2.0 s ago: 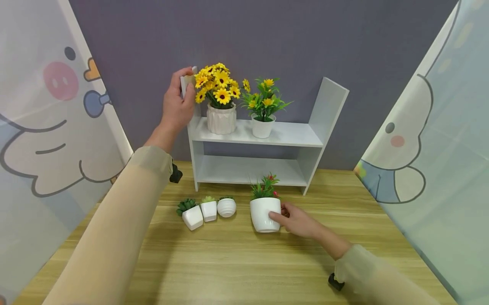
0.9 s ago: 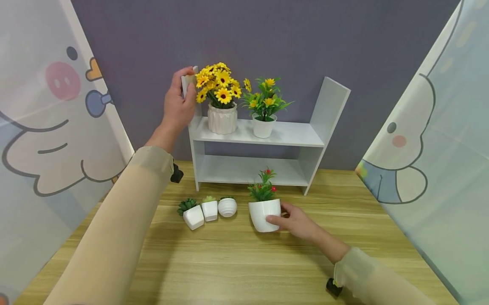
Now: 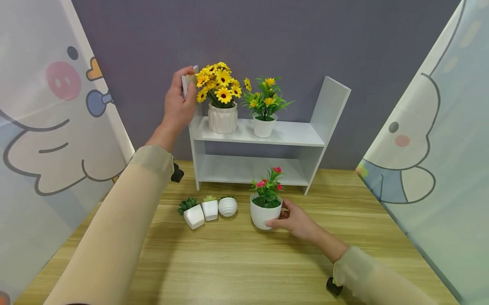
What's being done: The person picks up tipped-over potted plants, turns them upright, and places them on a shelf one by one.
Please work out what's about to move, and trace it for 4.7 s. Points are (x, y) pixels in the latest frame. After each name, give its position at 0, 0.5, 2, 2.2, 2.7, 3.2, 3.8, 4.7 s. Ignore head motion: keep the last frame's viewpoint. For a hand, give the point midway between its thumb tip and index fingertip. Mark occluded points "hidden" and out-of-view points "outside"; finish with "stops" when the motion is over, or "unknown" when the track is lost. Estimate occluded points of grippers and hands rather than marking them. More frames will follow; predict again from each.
red flowers in a white pot: (267, 204) (267, 203) (266, 204) (266, 204) (275, 192) (293, 167) (311, 135) (305, 121)
right hand: (269, 215) (271, 212) (270, 212) (269, 213) (276, 203) (293, 178) (310, 146) (308, 128)

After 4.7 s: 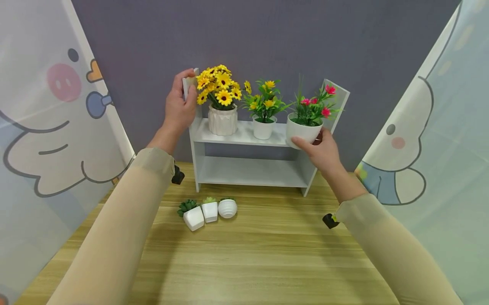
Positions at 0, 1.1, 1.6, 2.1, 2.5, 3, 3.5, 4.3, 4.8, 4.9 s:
right hand: (307, 130) (303, 124) (304, 124) (303, 125) (307, 128) (304, 152) (286, 191) (261, 212) (242, 215) (240, 216)

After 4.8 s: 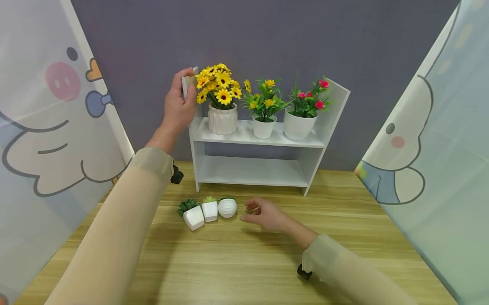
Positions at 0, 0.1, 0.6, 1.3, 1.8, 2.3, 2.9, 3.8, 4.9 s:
green succulent in a round ribbed pot: (227, 207) (227, 207) (227, 207) (227, 208) (229, 208) (230, 210) (232, 211) (233, 210) (249, 194)
right hand: (242, 215) (240, 215) (232, 213) (226, 214) (228, 215) (230, 220) (232, 223) (232, 219) (250, 200)

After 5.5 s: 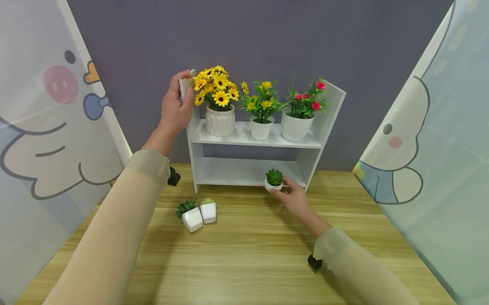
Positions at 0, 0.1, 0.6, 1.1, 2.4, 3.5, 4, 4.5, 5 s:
green succulent in a round ribbed pot: (274, 180) (278, 179) (291, 175) stops
right hand: (276, 185) (280, 184) (294, 180) (297, 178) (299, 180) (274, 193) (248, 208) (225, 213) (211, 216)

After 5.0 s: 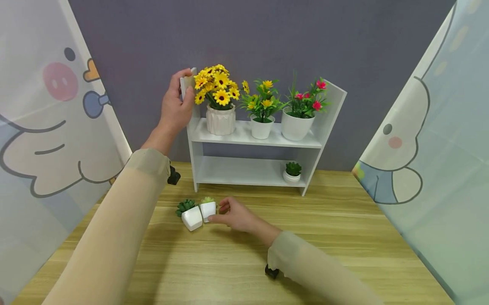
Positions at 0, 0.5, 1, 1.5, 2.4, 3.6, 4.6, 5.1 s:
pale green succulent in a square pot: (208, 209) (208, 209) (210, 208) (213, 207) (222, 209) (229, 209) (237, 198) (248, 184)
right hand: (210, 215) (208, 214) (209, 211) (210, 212) (224, 218) (230, 215) (237, 203) (250, 186)

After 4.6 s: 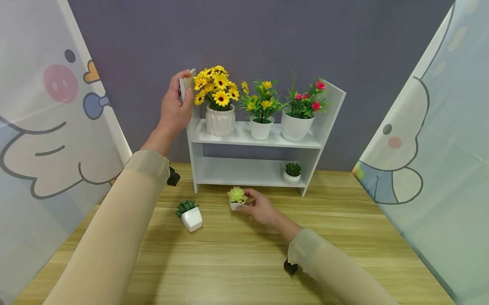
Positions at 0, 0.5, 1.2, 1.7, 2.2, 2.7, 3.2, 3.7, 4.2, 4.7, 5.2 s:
pale green succulent in a square pot: (237, 198) (248, 185) (253, 176) stops
right hand: (237, 203) (250, 186) (256, 177) (255, 175) (255, 173) (255, 175) (261, 184) (255, 208) (238, 218) (209, 222) (193, 221)

